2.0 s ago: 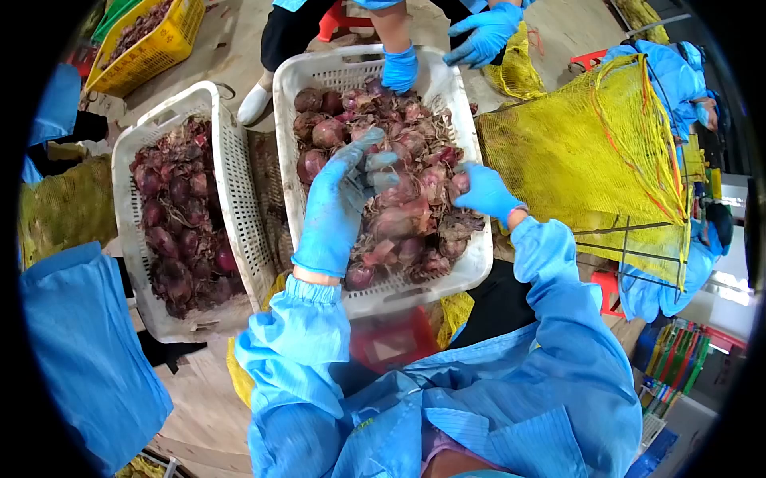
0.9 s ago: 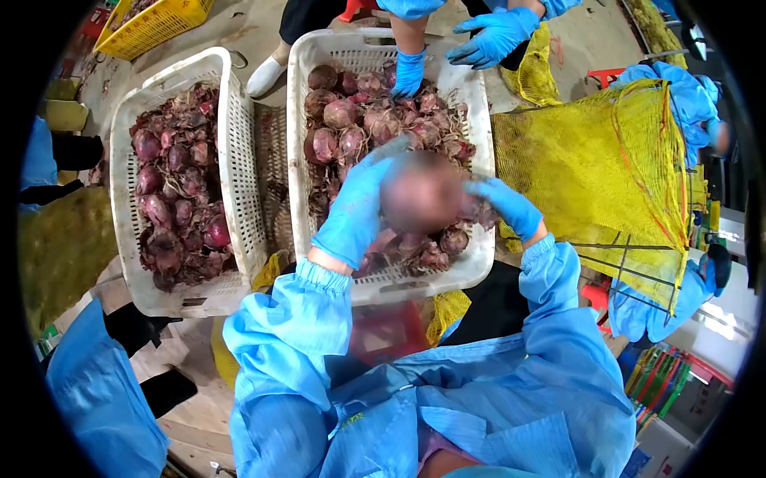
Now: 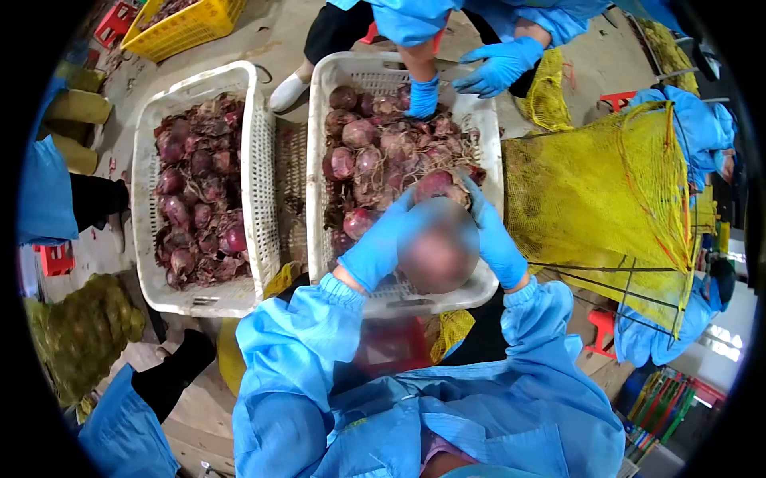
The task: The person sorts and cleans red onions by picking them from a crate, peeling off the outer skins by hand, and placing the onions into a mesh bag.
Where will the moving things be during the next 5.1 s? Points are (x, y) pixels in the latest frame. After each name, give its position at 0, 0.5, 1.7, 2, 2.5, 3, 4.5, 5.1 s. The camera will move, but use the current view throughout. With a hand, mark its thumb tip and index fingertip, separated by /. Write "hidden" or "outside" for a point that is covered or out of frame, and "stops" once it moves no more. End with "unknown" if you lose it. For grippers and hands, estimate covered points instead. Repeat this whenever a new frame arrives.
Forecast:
red onion with pale dry skin: (438, 191) (398, 214) (430, 194) (340, 164) (197, 141) hidden hidden hidden
large dark red onion: hidden hidden hidden hidden hidden (455, 195) (432, 206) (434, 214)
left hand: (439, 203)/(443, 191) (367, 164)/(400, 159) (446, 216)/(411, 151) (310, 150)/(325, 143) (201, 172)/(227, 143) (271, 138)/(295, 120) (414, 188)/(427, 188) (416, 201)/(432, 183)
right hand: (451, 232)/(456, 172) (505, 173)/(492, 161) (456, 178)/(426, 185) (484, 172)/(478, 172) (466, 203)/(462, 184) (452, 210)/(462, 179) (449, 222)/(442, 174) (456, 236)/(442, 178)

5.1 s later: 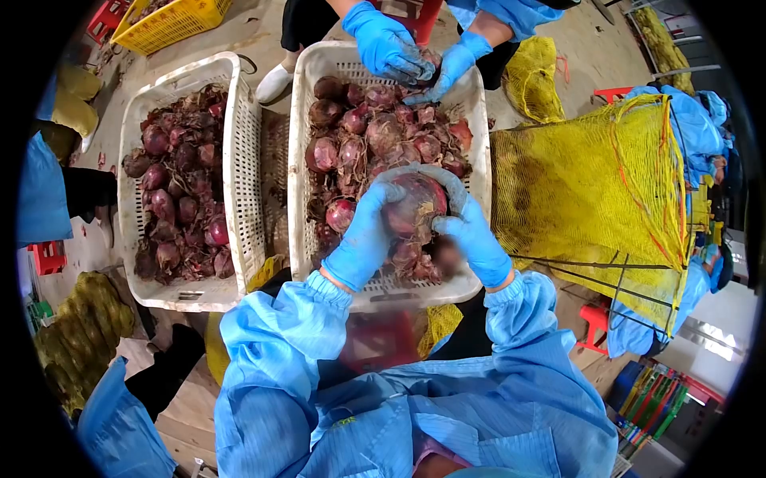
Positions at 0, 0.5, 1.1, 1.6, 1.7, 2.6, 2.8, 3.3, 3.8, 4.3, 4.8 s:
large dark red onion: (414, 206) (343, 185) hidden hidden hidden hidden hidden hidden hidden hidden hidden
red onion with dark patch: (341, 215) (341, 215) (341, 215) (341, 215) (330, 210) (231, 160) (139, 185) (147, 226) stops
glossy magenta onion: hidden hidden hidden hidden hidden (427, 218) (427, 218) (360, 201) (405, 191) (421, 214) (423, 217)
left hand: (395, 191)/(413, 172) (307, 162)/(341, 156) (339, 162)/(347, 138) (413, 198)/(419, 167) (424, 204)/(417, 173) (258, 158)/(282, 126) (149, 182)/(164, 153) (354, 224)/(368, 213) (390, 215)/(388, 171) (421, 236)/(400, 185) (423, 225)/(407, 178)
right hand: (437, 228)/(423, 168) (471, 171)/(456, 149) (545, 155)/(524, 135) (562, 159)/(544, 140) (564, 160)/(543, 141) (505, 166)/(483, 159) (511, 165)/(491, 155) (513, 163)/(490, 156) (503, 168)/(486, 160) (417, 225)/(411, 185) (422, 205)/(411, 178)

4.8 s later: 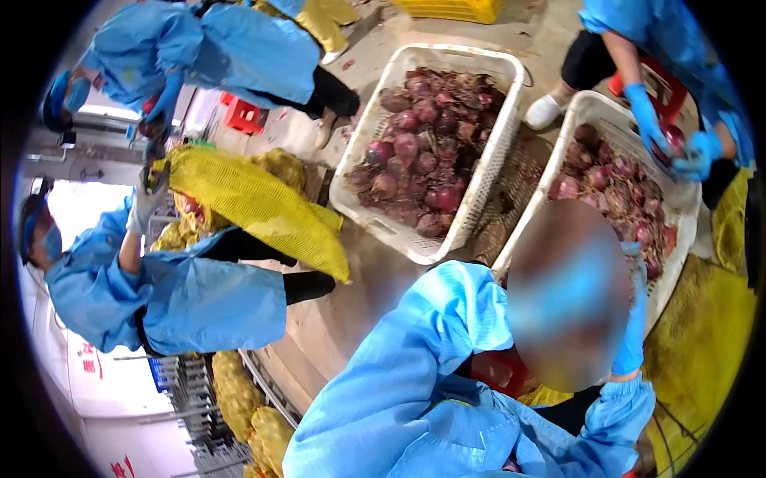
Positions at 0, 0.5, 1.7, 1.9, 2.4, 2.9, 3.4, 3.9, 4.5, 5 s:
glossy magenta onion: (628, 285) (625, 288) (622, 297) (620, 297) (621, 298) (619, 296) (617, 294) (645, 278) (609, 224) (595, 212)
brownish red onion: hidden hidden hidden hidden hidden hidden hidden hidden (591, 272) (620, 256)
left hand: (624, 292)/(633, 248) (617, 272)/(628, 258) (625, 275)/(611, 277) (626, 275)/(616, 269) (629, 277)/(622, 259) (628, 290)/(611, 268) (629, 275)/(630, 268) (616, 234)/(626, 224) (587, 181)/(606, 187) (583, 183)/(594, 179)
right hand: (630, 276)/(631, 251) (624, 295)/(645, 268) (626, 297)/(636, 276) (628, 294)/(638, 270) (641, 289)/(637, 273) (642, 286)/(629, 271) (638, 288)/(622, 269) (671, 274)/(655, 255) (587, 281)/(604, 255) (610, 272)/(625, 238)

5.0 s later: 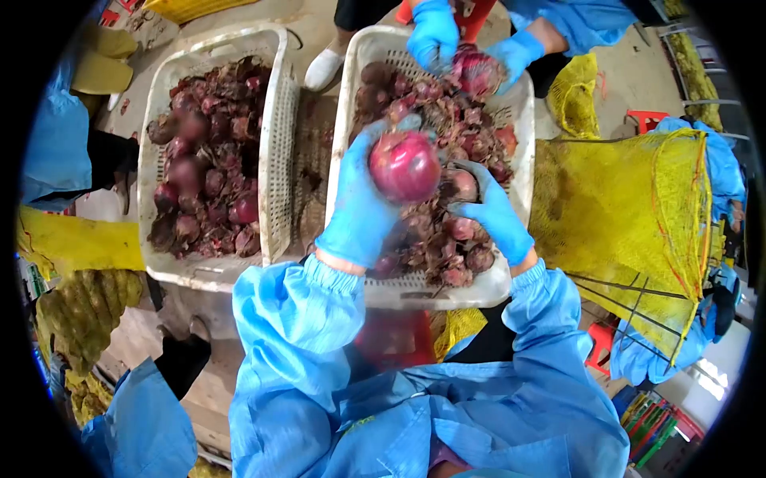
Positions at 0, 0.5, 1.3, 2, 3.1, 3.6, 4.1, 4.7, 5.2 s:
glossy magenta onion: (405, 166) (471, 239) (470, 251) (471, 248) (487, 239) (502, 231) (486, 243) (479, 261) (483, 258)
brownish red onion: (458, 186) (513, 186) (488, 195) (480, 193) hidden hidden (482, 186) (479, 206) (499, 200)
left hand: (378, 134)/(392, 121) (475, 197)/(485, 202) (484, 215)/(478, 182) (479, 213)/(472, 177) (489, 198)/(475, 194) (502, 203)/(485, 182) (485, 212)/(479, 176) (490, 223)/(487, 185) (496, 220)/(495, 197)
right hand: (455, 208)/(458, 165) (512, 202)/(508, 163) (495, 212)/(493, 183) (494, 204)/(483, 181) (492, 198)/(485, 175) (492, 204)/(485, 176) (507, 199)/(495, 176) (497, 211)/(481, 191) (546, 198)/(517, 153)

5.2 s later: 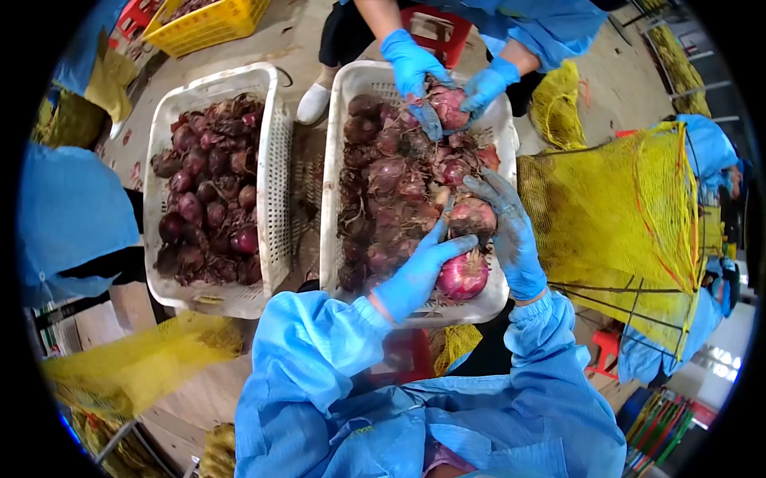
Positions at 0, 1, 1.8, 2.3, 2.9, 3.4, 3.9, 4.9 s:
glossy magenta onion: (462, 274) (466, 222) (460, 225) (469, 226) (536, 198) (592, 199) (665, 215) hidden
brownish red onion: (472, 219) (428, 180) hidden hidden hidden hidden hidden hidden
left hand: (470, 237)/(471, 216) (415, 182)/(440, 178) (460, 246)/(462, 199) (464, 246)/(470, 200) (488, 229)/(487, 200) (480, 266)/(492, 245) (470, 262)/(490, 236) (402, 163)/(419, 152)
right hand: (511, 212)/(485, 174) (480, 212)/(471, 192) (478, 207)/(446, 208) (488, 213)/(459, 209) (561, 191)/(537, 179) (577, 222)/(611, 170) (652, 212)/(680, 208) (437, 256)/(456, 229)

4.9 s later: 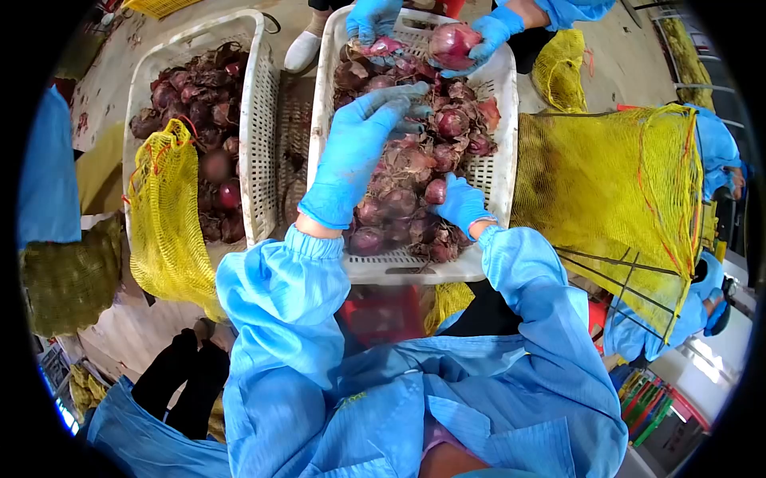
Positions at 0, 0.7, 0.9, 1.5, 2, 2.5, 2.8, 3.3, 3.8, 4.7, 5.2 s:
mottled pinkish red onion: (437, 191) (452, 166) (470, 225) (466, 211) (461, 220) (453, 214) (460, 243) (457, 211) (491, 199) (648, 204) hidden
small ragged dark onion: hidden hidden hidden (372, 121) (490, 177) (643, 216) (490, 174) hidden hidden hidden hidden
left hand: (401, 103)/(420, 93) (429, 140)/(454, 145) (461, 188)/(486, 192) (453, 174)/(471, 165) (452, 184)/(475, 180) (441, 177)/(467, 180) (458, 208)/(470, 218) (443, 172)/(465, 183) (480, 193)/(482, 173) (485, 251)/(493, 248) (456, 299)/(455, 294)
right hand: (431, 209)/(452, 182) (499, 177)/(472, 132) (467, 139)/(452, 126) (373, 139)/(369, 112) (498, 166)/(485, 163) (663, 222)/(649, 193) (509, 166)/(486, 151) (469, 202)/(474, 131) (485, 219)/(502, 176) (664, 198)/(652, 191) (578, 167)/(589, 151)

